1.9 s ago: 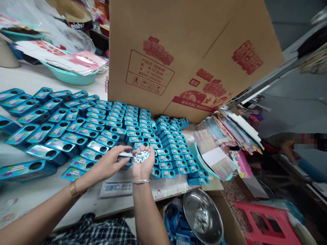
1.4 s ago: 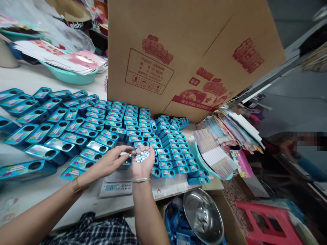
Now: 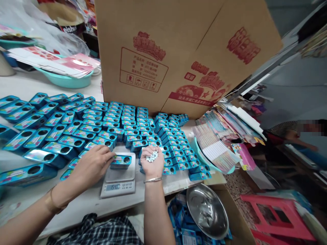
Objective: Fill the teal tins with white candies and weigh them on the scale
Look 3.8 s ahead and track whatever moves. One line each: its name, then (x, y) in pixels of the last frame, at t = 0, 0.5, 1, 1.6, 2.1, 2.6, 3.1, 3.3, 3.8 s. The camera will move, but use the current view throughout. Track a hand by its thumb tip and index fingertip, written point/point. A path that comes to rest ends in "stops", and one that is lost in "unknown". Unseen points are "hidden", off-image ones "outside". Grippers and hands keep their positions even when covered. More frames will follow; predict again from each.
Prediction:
handful of white candies: (152, 157) (148, 157) (143, 160) (161, 166) (157, 162) (193, 187) (218, 216) (220, 217) (223, 220)
teal tin: (121, 161) (121, 161) (121, 161) (117, 172) (29, 201) hidden hidden hidden hidden
teal tin: hidden hidden hidden hidden hidden hidden (183, 160) (185, 168) (190, 174)
left hand: (115, 159)/(116, 158) (122, 153)/(122, 152) (137, 153)/(140, 150) (115, 176)/(124, 169) (36, 202)/(41, 189) unknown
right hand: (156, 146)/(158, 152) (153, 146)/(153, 152) (148, 149)/(149, 153) (165, 155)/(168, 160) (161, 153)/(163, 157) (198, 177)/(199, 183) (227, 209)/(225, 217) unknown

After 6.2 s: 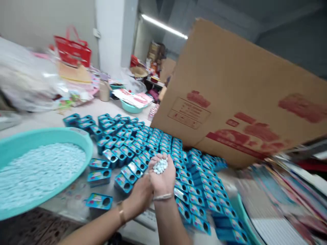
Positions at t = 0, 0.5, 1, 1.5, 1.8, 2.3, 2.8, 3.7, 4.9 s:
handful of white candies: (160, 166) (78, 145) (165, 154) (177, 182) (178, 179) (179, 181) (182, 186) (190, 190) outside
teal tin: hidden (154, 187) (166, 186) (181, 185) (183, 182) (181, 179) (167, 176) (162, 184) (189, 240)
right hand: (165, 153)/(164, 159) (85, 138)/(78, 142) (166, 147)/(165, 153) (182, 176)/(182, 178) (184, 173)/(183, 176) (186, 171)/(184, 177) (188, 178)/(188, 182) (196, 181)/(194, 185) outside

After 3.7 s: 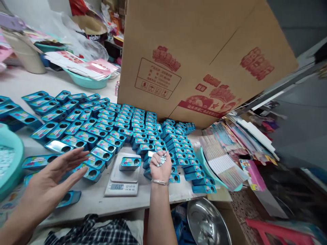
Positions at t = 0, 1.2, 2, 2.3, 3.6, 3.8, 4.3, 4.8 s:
handful of white candies: (161, 160) (214, 192) (208, 193) (194, 178) (159, 164) (156, 163) (153, 166) (149, 157)
teal tin: (66, 199) (66, 199) (66, 199) (63, 204) (128, 164) (128, 164) (135, 159) (145, 145)
teal tin: (130, 163) (161, 198) (171, 187) stops
left hand: (86, 168)/(84, 150) (155, 198)/(165, 192) (86, 197)/(83, 174) (52, 216)/(61, 201) (104, 175)/(96, 151) (121, 174)/(119, 153) (128, 163)/(137, 155) (136, 150)/(149, 152)
right hand: (166, 150)/(164, 155) (221, 181)/(220, 187) (210, 183)/(214, 188) (196, 168)/(200, 173) (164, 152)/(163, 158) (162, 151)/(160, 157) (161, 158)/(159, 159) (156, 149)/(155, 150)

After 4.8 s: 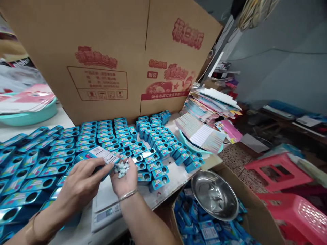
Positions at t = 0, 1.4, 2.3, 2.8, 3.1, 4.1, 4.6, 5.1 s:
handful of white candies: (122, 169) (132, 168) (132, 169) (125, 172) (126, 173) (153, 173) (147, 177) (124, 187)
teal tin: (104, 162) (96, 187) (106, 183) (103, 167) (97, 167) (104, 181) stops
left hand: (97, 172)/(113, 166) (59, 209)/(60, 192) (102, 189)/(104, 179) (97, 174)/(102, 165) (97, 172)/(96, 162) (98, 206)/(107, 192) (96, 208)/(108, 201) (103, 183)/(109, 171)
right hand: (129, 156)/(126, 159) (134, 154)/(135, 161) (138, 156)/(135, 161) (131, 159)/(129, 163) (132, 161)/(130, 164) (154, 161)/(156, 166) (149, 164)/(150, 169) (129, 171)/(127, 177)

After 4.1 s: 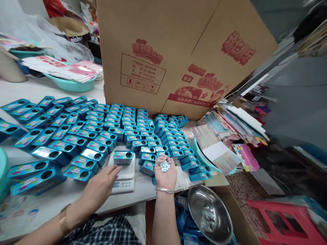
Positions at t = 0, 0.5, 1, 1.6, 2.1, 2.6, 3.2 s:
handful of white candies: (165, 166) (159, 168) (139, 168) (166, 174) (163, 171) (196, 185) (210, 199)
teal tin: (124, 157) (124, 157) (124, 157) (121, 162) (48, 207) hidden hidden
left hand: (113, 175)/(121, 167) (109, 176)/(118, 174) (130, 157)/(135, 150) (118, 165)/(126, 158) (42, 213)/(59, 193) (146, 160)/(146, 139) (178, 158)/(179, 146)
right hand: (168, 156)/(170, 161) (163, 157)/(164, 161) (145, 157)/(144, 160) (169, 163)/(170, 168) (165, 163)/(168, 165) (201, 175)/(202, 181) (217, 193)/(216, 197)

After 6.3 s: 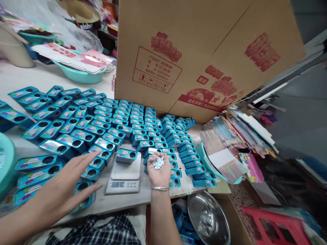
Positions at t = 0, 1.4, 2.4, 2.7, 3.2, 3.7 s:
handful of white candies: (158, 163) (146, 158) (160, 157) (156, 154) (150, 152) (150, 154)
teal tin: (127, 156) (141, 148) (130, 158) stops
left hand: (94, 180)/(98, 153) (133, 147)/(144, 145) (117, 156)/(116, 135) (117, 160)/(118, 140) (135, 164)/(141, 149) (136, 164)/(142, 151)
right hand: (163, 151)/(163, 156) (153, 150)/(153, 153) (165, 147)/(165, 151) (162, 143)/(160, 148) (157, 141)/(154, 146) (157, 143)/(154, 149)

